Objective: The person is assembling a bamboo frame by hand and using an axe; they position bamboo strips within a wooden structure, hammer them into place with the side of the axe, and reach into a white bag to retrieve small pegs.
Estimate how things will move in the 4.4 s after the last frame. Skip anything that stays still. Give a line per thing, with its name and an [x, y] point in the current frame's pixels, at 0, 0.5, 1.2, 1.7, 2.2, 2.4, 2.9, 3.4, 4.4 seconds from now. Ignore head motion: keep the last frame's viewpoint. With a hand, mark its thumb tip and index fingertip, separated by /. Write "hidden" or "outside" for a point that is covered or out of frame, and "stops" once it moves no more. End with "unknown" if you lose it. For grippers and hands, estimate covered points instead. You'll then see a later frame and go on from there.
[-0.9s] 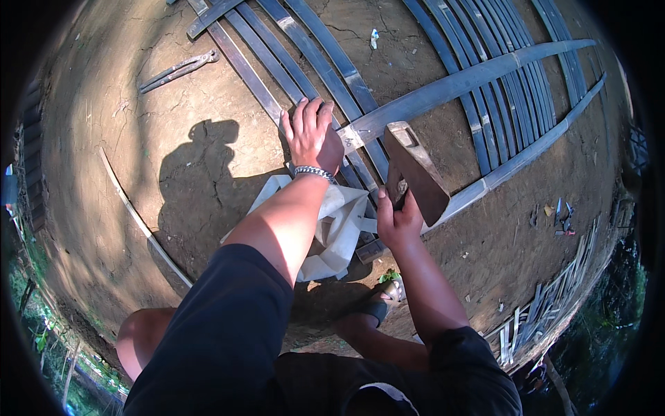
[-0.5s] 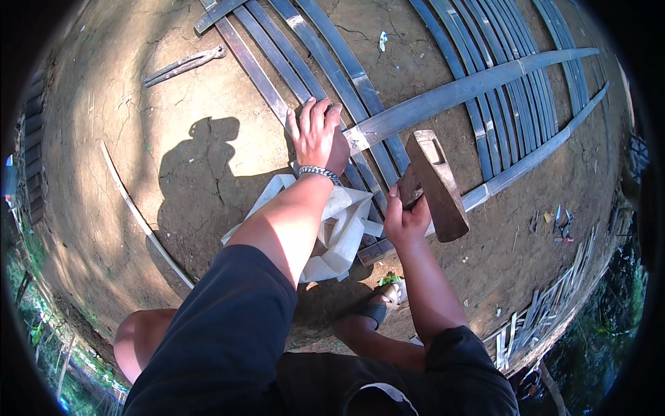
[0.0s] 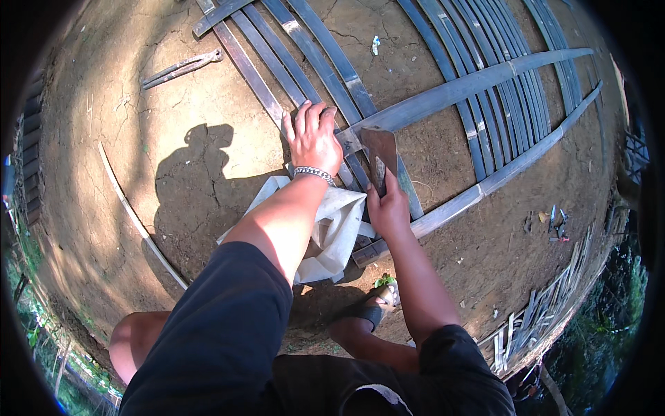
rusty hand axe: [379, 161] [402, 167] [390, 147] [463, 292] [448, 284] [438, 283] [439, 280] [434, 280] [435, 295]
small dark nail-like peg: hidden hidden hidden hidden hidden hidden hidden [284, 240] [353, 127]
left hand: [326, 131]/[331, 112] [326, 133]/[332, 113] [327, 131]/[332, 111] [315, 136]/[318, 115] [281, 228]/[285, 223] [284, 224]/[288, 218] [279, 224]/[278, 222] [296, 242]/[304, 234] [368, 124]/[367, 120]
right hand: [373, 186]/[386, 164] [380, 187]/[395, 165] [380, 181]/[394, 156] [452, 313]/[468, 295] [434, 307]/[451, 288] [428, 307]/[442, 287] [426, 309]/[439, 286] [425, 308]/[438, 285] [424, 318]/[437, 298]

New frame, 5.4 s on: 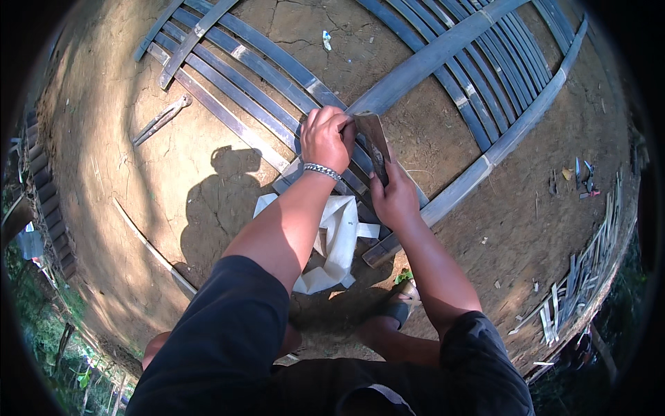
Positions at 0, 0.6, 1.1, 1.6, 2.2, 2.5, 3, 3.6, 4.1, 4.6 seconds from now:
rusty hand axe: [374, 148] [386, 155] [406, 142] [396, 147] [393, 151] [392, 150] [398, 135] [386, 129] [389, 137] [386, 123]
left hand: [350, 125]/[348, 123] [352, 128]/[348, 123] [308, 126]/[294, 107] [308, 131]/[305, 108] [309, 131]/[305, 106] [311, 132]/[306, 108] [312, 132]/[307, 106] [313, 132]/[307, 110] [312, 129]/[307, 106] [315, 126]/[308, 103]
right hand: [374, 175]/[386, 147] [377, 179]/[390, 140] [391, 173]/[400, 153] [385, 172]/[390, 149] [384, 171]/[391, 143] [380, 174]/[391, 148] [377, 162]/[389, 136] [381, 160]/[391, 129] [383, 166]/[395, 138] [392, 157]/[401, 133]

